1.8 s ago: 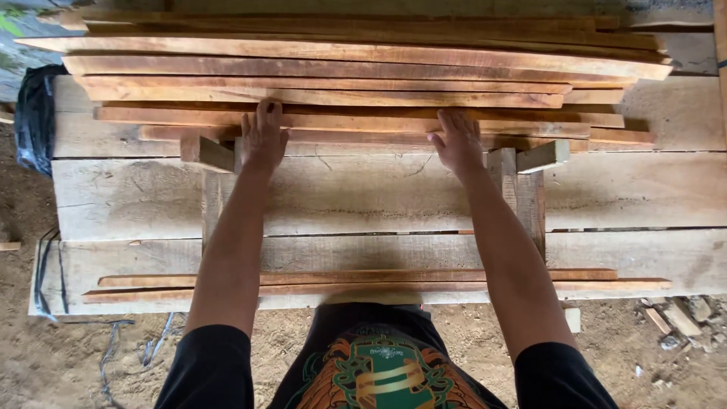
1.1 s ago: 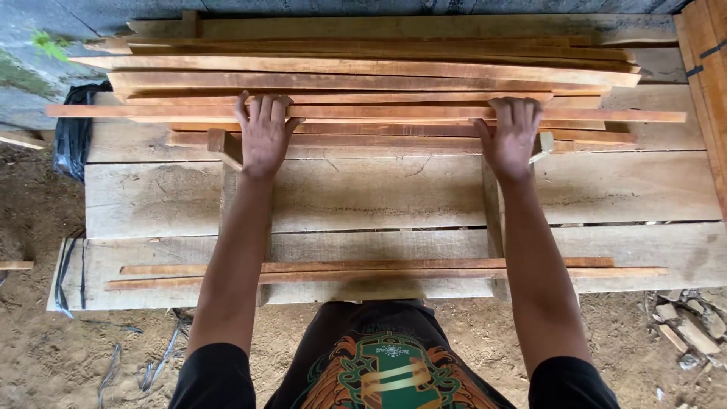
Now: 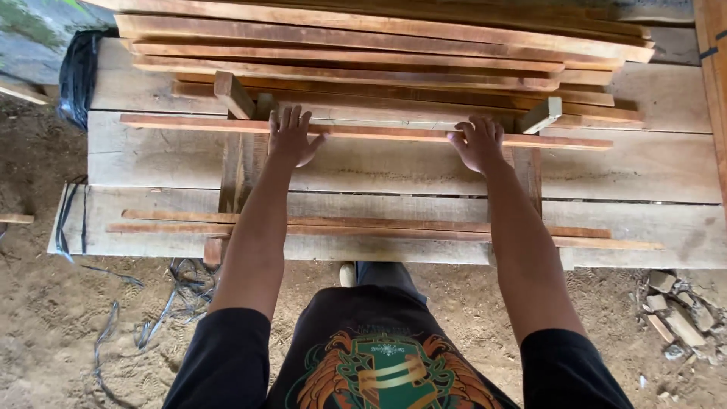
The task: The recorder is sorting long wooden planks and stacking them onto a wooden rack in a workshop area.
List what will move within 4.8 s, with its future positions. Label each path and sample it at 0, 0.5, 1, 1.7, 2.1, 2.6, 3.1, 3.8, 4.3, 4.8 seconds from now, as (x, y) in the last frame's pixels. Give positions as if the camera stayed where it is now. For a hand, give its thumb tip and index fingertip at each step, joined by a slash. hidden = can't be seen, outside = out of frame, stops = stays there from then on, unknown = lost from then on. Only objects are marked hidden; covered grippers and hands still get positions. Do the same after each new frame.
reddish wooden plank: (366, 133) (370, 134) (369, 148) (368, 169) (364, 180) (367, 205) (366, 222) (367, 197) stops
left hand: (326, 137)/(309, 115) (315, 134)/(314, 120) (305, 154)/(308, 140) (305, 181)/(308, 171) (309, 178)/(303, 167) (305, 192)/(301, 194) (304, 199)/(297, 207) (312, 155)/(306, 161) (293, 45)/(291, 19) (279, 25)/(279, 4)
right hand: (452, 136)/(457, 126) (457, 142)/(462, 126) (459, 150)/(462, 142) (454, 171)/(458, 156) (446, 184)/(457, 176) (448, 199)/(453, 201) (452, 203)/(461, 211) (456, 153)/(464, 157) (465, 42)/(471, 14) (457, 26)/(465, 29)

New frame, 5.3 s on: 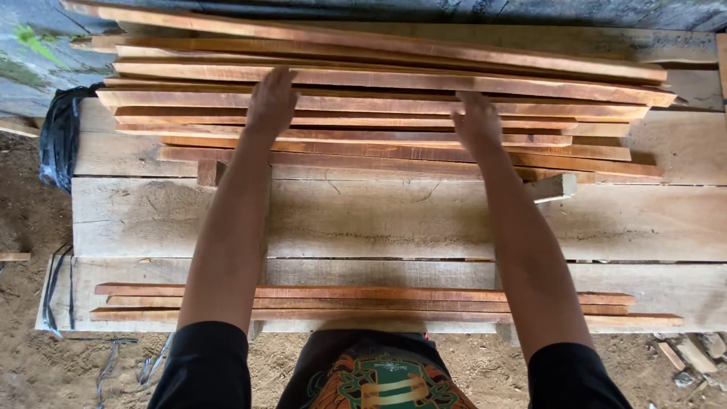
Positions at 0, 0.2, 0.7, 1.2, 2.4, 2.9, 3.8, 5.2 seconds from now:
tan wooden plank with tapered end: (373, 103) (373, 108) (373, 109) (370, 198) (379, 195) (379, 199) (374, 227) (372, 256)
left hand: (295, 92)/(294, 70) (302, 114)/(298, 91) (290, 115)/(278, 95) (289, 201)/(268, 190) (300, 192)/(298, 172) (299, 199)/(293, 182) (294, 227)/(288, 220) (319, 252)/(303, 233)
right hand: (457, 112)/(460, 93) (450, 122)/(458, 97) (466, 122)/(479, 105) (464, 211)/(490, 192) (456, 196)/(456, 179) (452, 202)/(458, 183) (445, 221)/(460, 219) (431, 250)/(454, 242)

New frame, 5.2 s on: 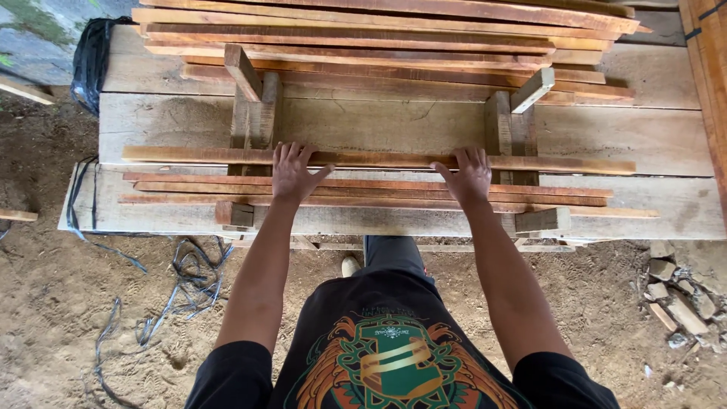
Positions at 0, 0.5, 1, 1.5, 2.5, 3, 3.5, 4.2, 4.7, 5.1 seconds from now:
tan wooden plank with tapered end: (379, 160) (381, 168) (380, 174) (375, 174) (384, 180) stops
short orange-brown wooden plank: (350, 40) (350, 40) (350, 40) (350, 40) (350, 40) (350, 40) (353, 38) (361, 24) (364, 110) (376, 116)
left hand: (329, 169)/(315, 150) (325, 156)/(315, 160) (317, 154)/(312, 164) (313, 147)/(310, 157) (314, 154)/(305, 175) (304, 100)/(300, 103) (312, 74)/(298, 51) (321, 65)/(300, 45) (335, 127)/(320, 113) (340, 126)/(324, 110)
right hand: (432, 166)/(453, 156) (435, 160)/(452, 165) (446, 160)/(455, 174) (456, 156)/(459, 167) (462, 161)/(467, 170) (449, 94)/(451, 92) (423, 72)/(428, 50) (445, 72)/(459, 51) (433, 136)/(452, 122) (433, 129)/(443, 122)

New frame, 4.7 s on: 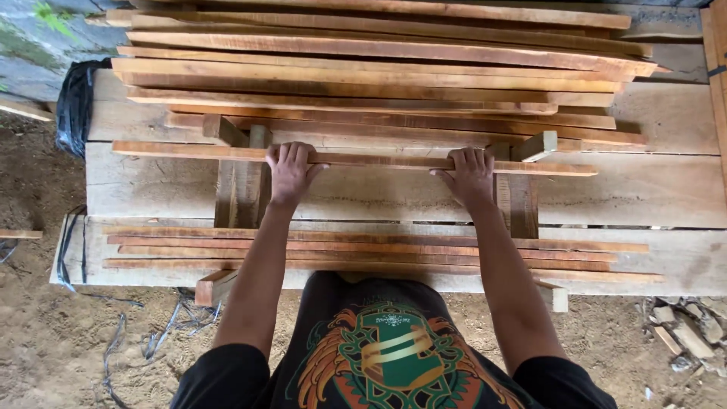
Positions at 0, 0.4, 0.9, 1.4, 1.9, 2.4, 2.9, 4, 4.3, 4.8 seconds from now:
short orange-brown wooden plank: (356, 160) (370, 162) (366, 176) (370, 174) (372, 187) (370, 199) (367, 206) (369, 214) stops
left hand: (329, 166)/(313, 152) (334, 164)/(318, 146) (316, 175)/(313, 156) (312, 184)/(314, 164) (319, 179)/(315, 172) (319, 200)/(318, 189) (319, 192)/(312, 198) (318, 155)/(313, 159) (307, 121)/(300, 99) (309, 69)/(296, 44)
right hand: (432, 172)/(452, 157) (432, 164)/(442, 155) (438, 179)/(441, 158) (444, 175)/(453, 163) (445, 194)/(457, 182) (434, 201)/(443, 191) (434, 194)/(447, 201) (443, 156)/(447, 155) (449, 124)/(453, 101) (443, 77)/(456, 55)

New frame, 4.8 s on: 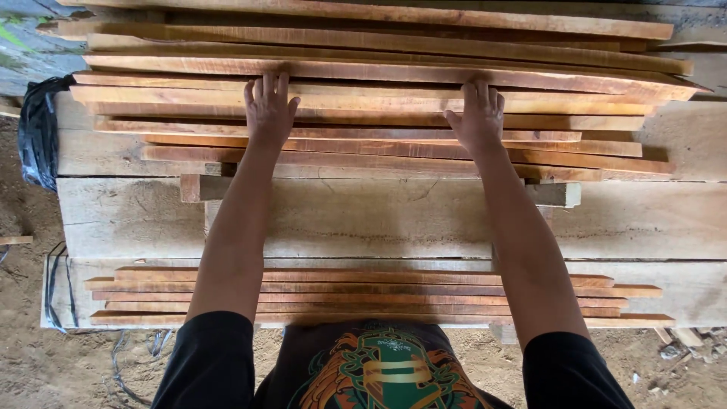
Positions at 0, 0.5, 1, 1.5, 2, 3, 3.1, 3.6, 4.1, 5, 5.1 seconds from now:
long pale yellow wooden plank: (366, 90) (359, 95) (299, 127) (348, 201) (371, 209) (371, 219) (372, 226) (377, 233) (372, 242) (368, 250) (368, 252)
left hand: (296, 99)/(281, 73) (294, 104)/(283, 83) (277, 135)/(256, 111) (269, 204)/(241, 187) (300, 212)/(288, 190) (303, 216)/(285, 204) (300, 222)/(284, 212) (294, 229)/(280, 217) (298, 237)/(288, 222) (296, 230)/(291, 245) (298, 232)/(292, 245)
right hand: (449, 111)/(465, 89) (464, 87)/(470, 92) (472, 117)/(494, 103) (468, 192)/(499, 187) (447, 212)/(463, 196) (445, 223)/(462, 205) (447, 226)/(462, 212) (449, 238)/(462, 223) (434, 248)/(453, 237) (443, 238)/(453, 247) (442, 239)/(452, 249)

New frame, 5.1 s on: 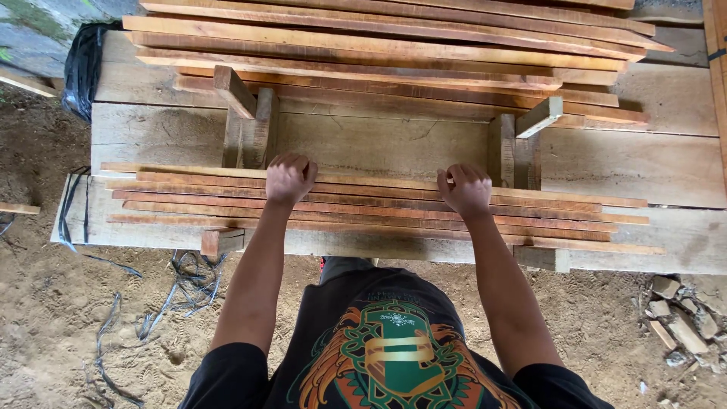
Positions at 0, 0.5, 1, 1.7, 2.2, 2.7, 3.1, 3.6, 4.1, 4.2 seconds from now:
long light orange wooden plank: (392, 26) (392, 26) (392, 26) (392, 26) (392, 26) (392, 26) (389, 19) (383, 36) (405, 103) (419, 111)
left hand: (312, 160)/(305, 172) (313, 167)/(303, 179) (316, 169)/(303, 182) (315, 162)/(307, 170) (310, 108)/(305, 116) (317, 36)/(313, 9) (311, 24)/(308, 13) (313, 41)/(284, 22) (313, 114)/(289, 96) (312, 121)/(292, 106)
right hand: (441, 170)/(450, 179) (442, 179)/(451, 191) (427, 192)/(445, 184) (430, 172)/(449, 185) (445, 122)/(447, 124) (459, 49)/(468, 18) (464, 30)/(473, 16) (455, 55)/(479, 39) (448, 117)/(476, 101) (445, 125)/(476, 113)

